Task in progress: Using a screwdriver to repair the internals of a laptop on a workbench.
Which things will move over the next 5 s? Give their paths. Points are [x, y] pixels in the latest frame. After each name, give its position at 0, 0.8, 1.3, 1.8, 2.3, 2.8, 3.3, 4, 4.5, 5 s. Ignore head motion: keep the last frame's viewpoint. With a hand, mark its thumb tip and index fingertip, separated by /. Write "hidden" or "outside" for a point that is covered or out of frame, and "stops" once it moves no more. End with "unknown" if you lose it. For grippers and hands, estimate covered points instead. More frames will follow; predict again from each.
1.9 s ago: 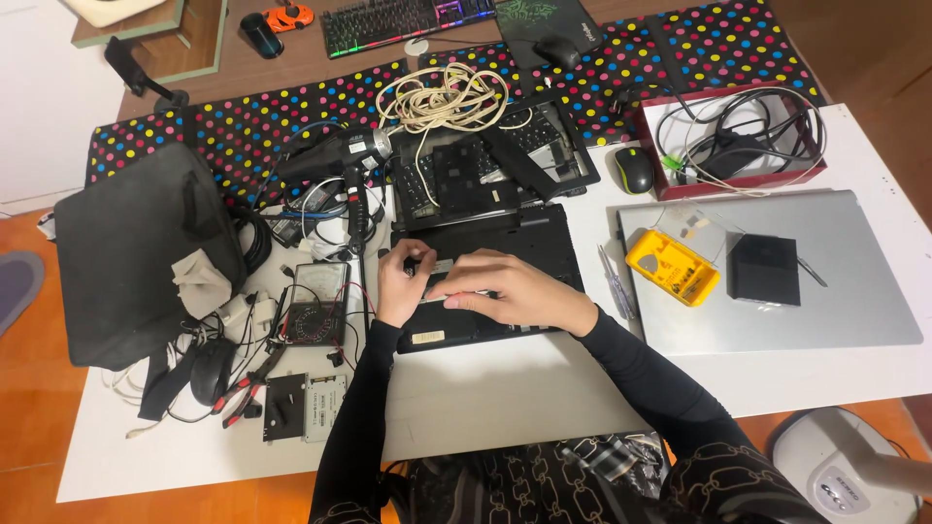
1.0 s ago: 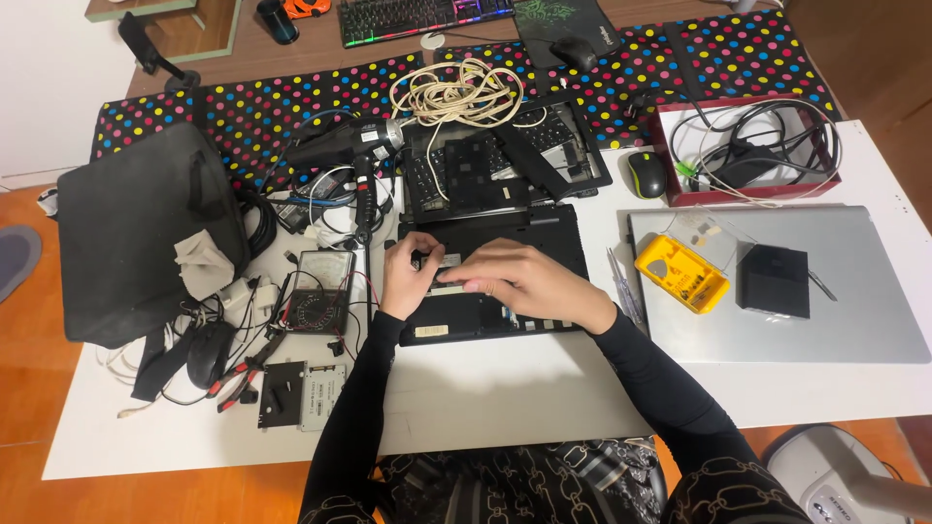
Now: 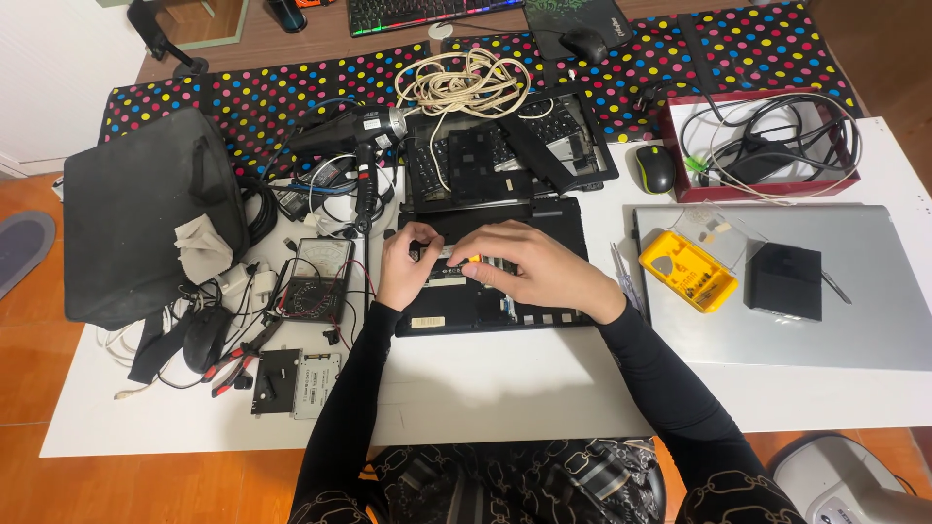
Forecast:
yellow and red screwdriver: [473, 261] [480, 262] [475, 260] [475, 258] [484, 251] [486, 250] [487, 248] [482, 253] [484, 252] [490, 246]
right hand: [467, 277]/[452, 261] [471, 278]/[453, 263] [469, 277]/[452, 260] [470, 276]/[449, 253] [480, 269]/[458, 245] [484, 268]/[458, 244] [484, 266]/[462, 242] [477, 274]/[458, 245] [480, 271]/[460, 247] [484, 266]/[466, 242]

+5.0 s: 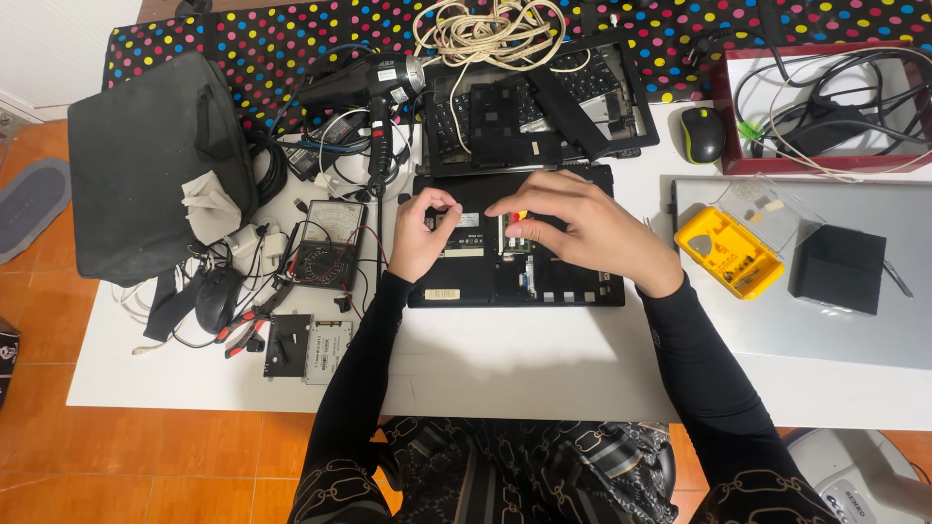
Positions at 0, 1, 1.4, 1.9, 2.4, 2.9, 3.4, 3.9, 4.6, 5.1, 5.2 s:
yellow and red screwdriver: [517, 218] [516, 223] [516, 220] [516, 220] [515, 223] [518, 221] [511, 230] [509, 225] [502, 243] [505, 237] [507, 235]
right hand: [509, 240]/[490, 213] [506, 245]/[487, 218] [513, 235]/[492, 215] [509, 237]/[488, 214] [509, 242]/[490, 218] [510, 244]/[492, 218] [505, 249]/[489, 225] [502, 246]/[484, 220] [497, 256]/[476, 229] [502, 255]/[482, 232] [506, 251]/[483, 229]

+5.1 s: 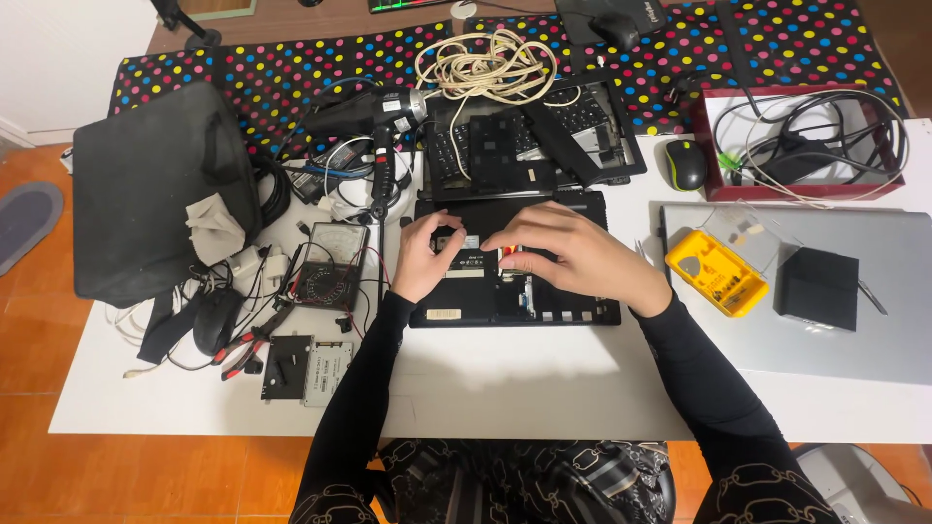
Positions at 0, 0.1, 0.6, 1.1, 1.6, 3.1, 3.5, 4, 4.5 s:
yellow and red screwdriver: [508, 252] [510, 249] [520, 239] [519, 236] [519, 243] [520, 236] [524, 233] [526, 225] [510, 229]
right hand: [506, 269]/[487, 246] [509, 265]/[488, 243] [518, 257]/[492, 227] [516, 253]/[494, 227] [517, 258]/[494, 236] [513, 253]/[503, 226] [510, 250]/[497, 221] [507, 232]/[502, 216] [504, 237]/[486, 216]

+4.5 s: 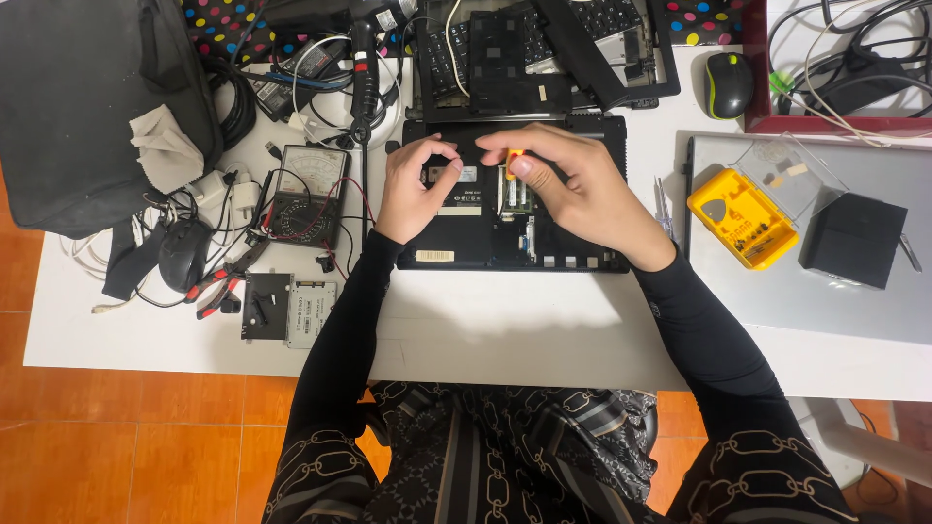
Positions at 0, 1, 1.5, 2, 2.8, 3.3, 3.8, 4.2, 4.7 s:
yellow and red screwdriver: [514, 160] [523, 148] [569, 132] [878, 151] outside outside [928, 225] [747, 129] [676, 212]
left hand: [457, 164]/[451, 158] [459, 165]/[453, 160] [460, 163]/[452, 161] [475, 162]/[469, 160] [480, 161]/[473, 158] [479, 161]/[473, 158] [483, 156]/[476, 152] [483, 163]/[475, 151] [476, 160]/[470, 142]
right hand: [505, 170]/[484, 141] [519, 159]/[505, 123] [575, 124]/[575, 83] [920, 148]/outside outside outside outside [792, 106]/[777, 93] [663, 165]/[661, 143]

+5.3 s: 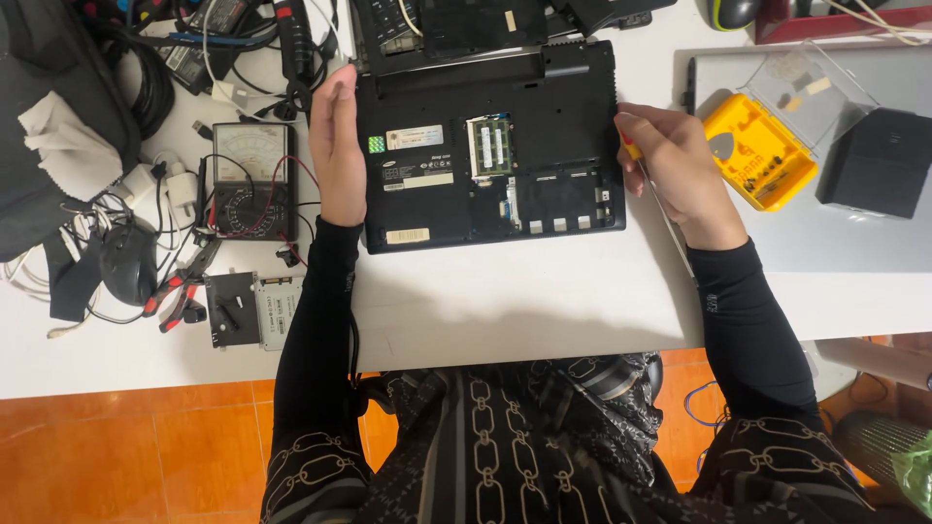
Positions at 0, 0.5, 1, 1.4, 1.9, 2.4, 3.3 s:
yellow and red screwdriver: [636, 157] [644, 132] [550, 80] [489, 90] [479, 87] [461, 109] [469, 121]
left hand: [341, 98]/[350, 69] [430, 140]/[417, 94] [472, 218]/[470, 121] [471, 222]/[468, 139] stops
right hand: [625, 120]/[609, 111] [654, 92]/[628, 82] [576, 51]/[578, 23] [487, 80]/[494, 45] [474, 77]/[478, 43] [446, 128]/[443, 89] [456, 119]/[446, 114]

